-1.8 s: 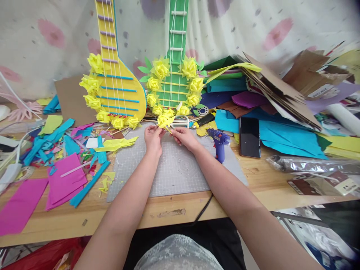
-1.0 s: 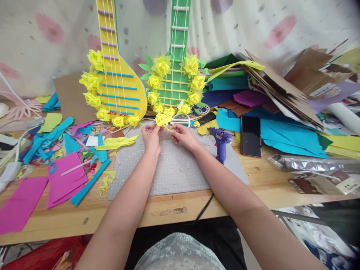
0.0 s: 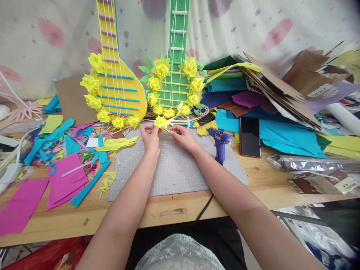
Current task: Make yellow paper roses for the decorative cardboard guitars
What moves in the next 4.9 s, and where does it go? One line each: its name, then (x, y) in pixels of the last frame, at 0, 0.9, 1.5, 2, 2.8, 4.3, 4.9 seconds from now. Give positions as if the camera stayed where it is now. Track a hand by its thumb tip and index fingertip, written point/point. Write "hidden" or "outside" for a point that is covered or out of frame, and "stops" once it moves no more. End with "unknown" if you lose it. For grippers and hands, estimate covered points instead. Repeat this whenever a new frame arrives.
yellow paper rose: (161, 122) (163, 124) (163, 124) (163, 121) (167, 125) (171, 119) (172, 118)
thin wooden stick: (168, 131) (170, 130) hidden hidden hidden (182, 119) (183, 118)
left hand: (158, 125)/(149, 127) (159, 127)/(149, 130) (163, 129)/(150, 128) (158, 128)/(149, 126) (163, 130)/(154, 127) (168, 128)/(165, 125) (163, 125)/(167, 129)
right hand: (169, 131)/(170, 133) (170, 131)/(171, 135) (168, 131)/(171, 136) (168, 134)/(169, 136) (167, 137)/(171, 136) (181, 119)/(182, 121) (181, 119)/(182, 122)

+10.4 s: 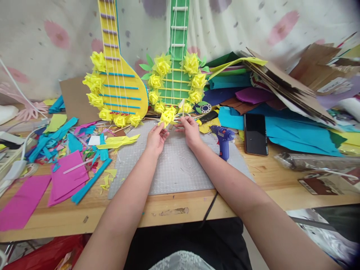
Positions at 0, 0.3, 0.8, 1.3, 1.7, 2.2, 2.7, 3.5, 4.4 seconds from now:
thin wooden stick: (183, 110) (167, 125) (168, 125) (168, 126) (168, 127) (167, 127) (167, 127) (169, 127) (171, 125)
right hand: (181, 116)/(182, 121) (169, 128)/(169, 127) (172, 125)/(172, 128) (172, 124)/(172, 129) (171, 125)/(172, 130) (169, 126)/(169, 133) (170, 126)/(173, 130) (169, 126)/(171, 131) (173, 125)/(173, 125)

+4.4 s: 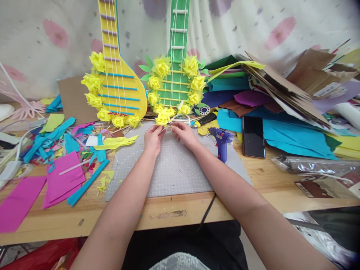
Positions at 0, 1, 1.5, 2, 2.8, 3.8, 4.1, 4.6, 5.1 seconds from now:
yellow paper rose: (163, 119) (170, 123) (159, 117) (157, 120) (159, 121) (160, 121) (161, 120) (157, 120) (161, 123)
thin wooden stick: (169, 127) (164, 123) (172, 119) (166, 128) (167, 128) (167, 130) (167, 130) (166, 129) (175, 116)
left hand: (163, 125)/(161, 124) (170, 128)/(168, 125) (160, 123)/(157, 124) (158, 121)/(158, 124) (161, 123)/(160, 125) (162, 126)/(159, 125) (162, 126)/(159, 124) (157, 125)/(154, 123) (156, 126)/(159, 124)
right hand: (171, 126)/(172, 126) (165, 119)/(165, 123) (174, 113)/(175, 114) (168, 128)/(170, 130) (169, 129)/(169, 131) (169, 132)/(170, 135) (168, 133)/(168, 134) (169, 133)/(170, 134) (177, 122)/(179, 125)

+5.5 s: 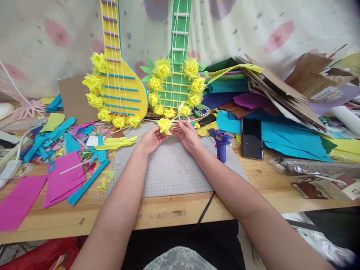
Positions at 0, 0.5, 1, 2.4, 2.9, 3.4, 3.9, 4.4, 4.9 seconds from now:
yellow paper rose: (165, 126) (170, 117) (170, 117) (165, 119) (164, 119) (160, 117) (166, 120) (167, 120) (164, 122)
thin wooden stick: (179, 114) (183, 111) (182, 111) (169, 118) (172, 117) (164, 130) (169, 127) (169, 132) (168, 132)
left hand: (160, 127)/(163, 126) (167, 132)/(167, 128) (169, 134)/(169, 126) (163, 124)/(161, 125) (161, 125)/(159, 125) (159, 124)/(156, 125) (165, 129)/(163, 124) (163, 125)/(160, 126) (161, 123)/(160, 125)
right hand: (179, 121)/(180, 125) (183, 119)/(184, 122) (182, 119)/(183, 122) (174, 126)/(174, 128) (175, 125)/(176, 126) (172, 131)/(171, 132) (174, 129)/(174, 130) (170, 132)/(170, 136) (167, 132)/(172, 137)

